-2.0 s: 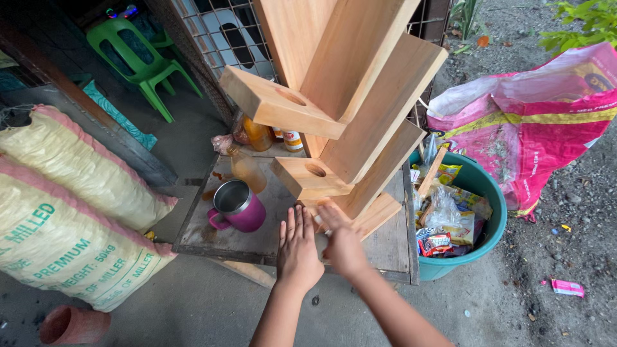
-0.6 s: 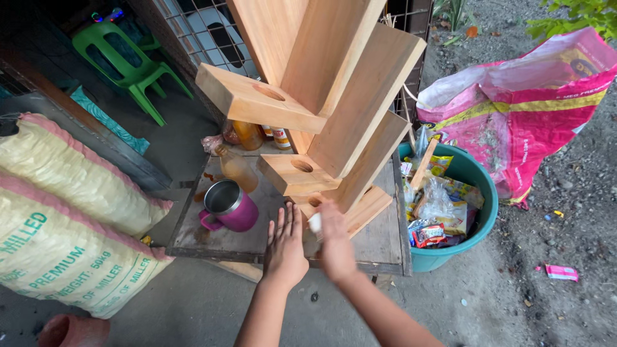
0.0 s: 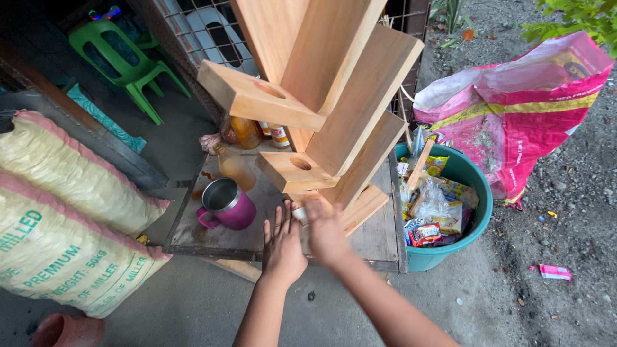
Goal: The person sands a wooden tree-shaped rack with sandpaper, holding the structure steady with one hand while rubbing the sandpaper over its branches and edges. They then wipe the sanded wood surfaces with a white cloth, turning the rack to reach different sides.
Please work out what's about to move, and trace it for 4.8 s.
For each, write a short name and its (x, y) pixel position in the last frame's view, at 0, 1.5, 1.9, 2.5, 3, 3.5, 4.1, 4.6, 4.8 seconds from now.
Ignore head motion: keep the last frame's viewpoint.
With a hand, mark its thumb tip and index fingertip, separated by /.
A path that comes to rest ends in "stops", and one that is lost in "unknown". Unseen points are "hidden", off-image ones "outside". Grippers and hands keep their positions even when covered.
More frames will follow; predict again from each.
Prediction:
wooden tree-shaped rack: (318, 123) (310, 133) (310, 130) (310, 116) (295, 111) (301, 106) (339, 98) stops
orange sandpaper with white backing: (304, 212) (387, 209) (353, 210) (364, 204) (343, 192) (342, 199) stops
left hand: (292, 248)/(290, 204) (301, 212)/(281, 195) (307, 211)/(280, 190) (298, 195)/(277, 182) (291, 180)/(275, 169) (293, 179)/(284, 170) (311, 156)/(303, 146) (339, 170)/(326, 166) (350, 164)/(344, 151)
right hand: (314, 228)/(308, 198) (392, 188)/(391, 186) (351, 214)/(346, 201) (368, 178)/(358, 181) (349, 193)/(340, 190) (349, 206)/(346, 200) (348, 201)/(350, 203) (349, 203)/(351, 206) (344, 204)/(345, 205)

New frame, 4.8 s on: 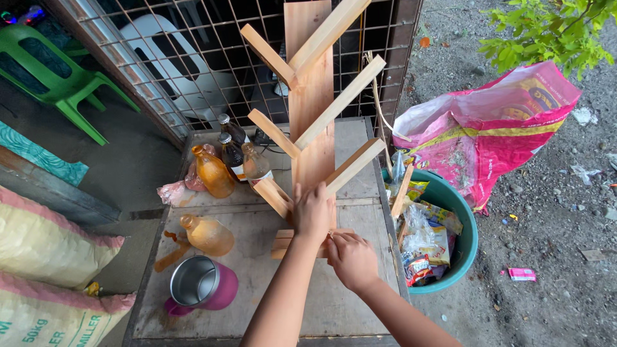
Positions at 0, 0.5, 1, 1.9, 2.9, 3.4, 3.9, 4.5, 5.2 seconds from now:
wooden tree-shaped rack: (313, 128) (306, 130) (305, 126) (319, 131) (332, 140) stops
orange sandpaper with white backing: (333, 235) (327, 241) (328, 239) (372, 229) (342, 187) (354, 182) (381, 173) (383, 179) (374, 169)
left hand: (332, 196)/(325, 182) (308, 214)/(303, 195) (295, 221)/(284, 206) (316, 228)/(306, 213) (331, 216)/(303, 195) (333, 217)/(308, 196) (346, 213)/(328, 185) (364, 177)/(357, 187) (369, 184)/(355, 162)
right hand: (331, 243)/(331, 242) (329, 246)/(325, 240) (320, 225)/(326, 229) (380, 234)/(364, 216) (358, 212)/(342, 182) (355, 209)/(354, 181) (394, 189)/(385, 183) (426, 169)/(401, 163) (417, 180)/(382, 159)

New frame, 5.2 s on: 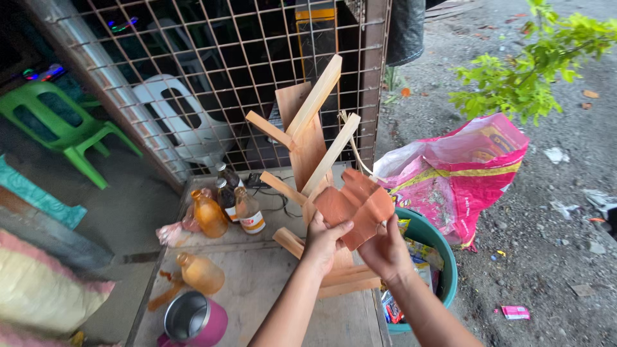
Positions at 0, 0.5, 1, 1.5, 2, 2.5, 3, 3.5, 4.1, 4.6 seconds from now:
wooden tree-shaped rack: (314, 181) (321, 186) (321, 189) (321, 187) (320, 188) (321, 189) (324, 188) (327, 187) (325, 190) (324, 193)
orange sandpaper with white backing: (354, 208) (382, 176) (380, 189) (354, 221) (352, 232) (362, 220) (390, 198) (402, 178) (381, 191) (361, 215)
left hand: (350, 222)/(338, 203) (314, 229)/(297, 214) (310, 240)/(288, 227) (312, 239)/(289, 225) (314, 240)/(291, 223) (315, 240)/(299, 217) (317, 239)/(299, 215) (320, 240)/(305, 214) (319, 241)/(306, 215) (317, 245)/(305, 217)
right hand: (391, 218)/(361, 199) (390, 209)/(375, 178) (373, 213)/(359, 187) (340, 238)/(333, 227) (337, 254)/(325, 239) (348, 239)/(338, 222) (355, 216)/(359, 203) (368, 209)/(369, 185) (375, 211)/(372, 182) (344, 231)/(357, 204)

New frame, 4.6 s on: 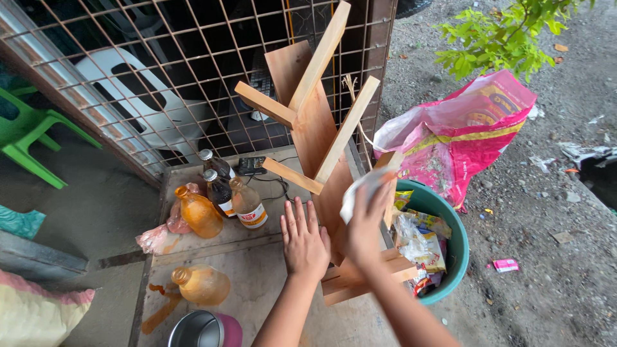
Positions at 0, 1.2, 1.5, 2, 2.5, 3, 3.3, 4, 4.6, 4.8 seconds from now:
orange sandpaper with white backing: (368, 193) (362, 214) (409, 156) (418, 154) (418, 155) (427, 149) (364, 223) (389, 193) (395, 184) (419, 149)
left hand: (323, 229)/(308, 201) (333, 212)/(323, 176) (333, 213)/(326, 178) (333, 216)/(328, 180) stops
right hand: (350, 211)/(365, 181) (345, 223)/(365, 200) (383, 163)/(409, 143) (385, 163)/(408, 147) (385, 159)/(411, 143) (393, 153)/(421, 135) (346, 234)/(367, 209) (366, 202)/(391, 178) (369, 189)/(397, 166) (387, 158)/(418, 139)

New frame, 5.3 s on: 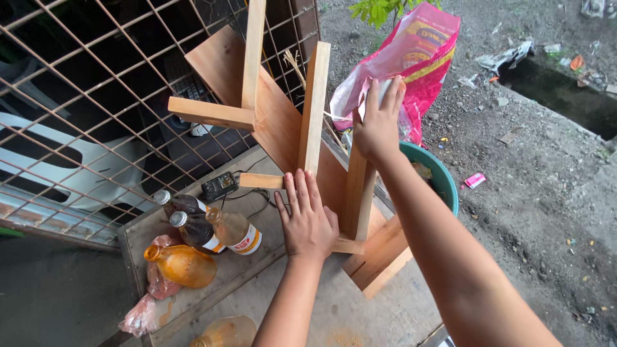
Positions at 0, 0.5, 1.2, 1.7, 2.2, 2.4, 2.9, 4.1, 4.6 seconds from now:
orange sandpaper with white backing: (382, 96) (388, 110) (382, 116) (383, 111) (384, 101) (365, 180) (370, 156) (385, 102) (382, 105)
right hand: (357, 113)/(375, 83) (357, 124)/(376, 93) (353, 139)/(372, 107) (352, 133)/(376, 100) (356, 115)/(378, 87) (345, 197)/(361, 163) (351, 172)/(367, 137) (356, 119)/(375, 90) (355, 126)/(376, 92)

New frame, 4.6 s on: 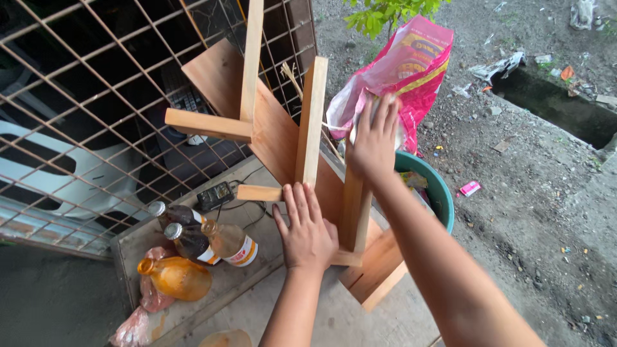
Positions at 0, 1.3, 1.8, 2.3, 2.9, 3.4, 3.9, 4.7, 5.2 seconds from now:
orange sandpaper with white backing: (378, 116) (378, 108) (357, 166) (359, 207) (358, 205) (359, 194) (373, 125) (378, 99) (319, 168)
left hand: (321, 220)/(302, 185) (317, 219)/(300, 184) (319, 221)/(301, 185) (319, 220)/(301, 183) (321, 220)/(302, 184) (320, 219)/(302, 183) (319, 219)/(302, 184) (314, 216)/(298, 183) (285, 182)/(278, 189)
right hand: (352, 137)/(373, 103) (350, 121)/(371, 95) (346, 178)/(364, 146) (338, 237)/(351, 199) (338, 228)/(356, 194) (345, 211)/(353, 177) (354, 140)/(372, 108) (351, 104)/(370, 80) (302, 202)/(310, 163)

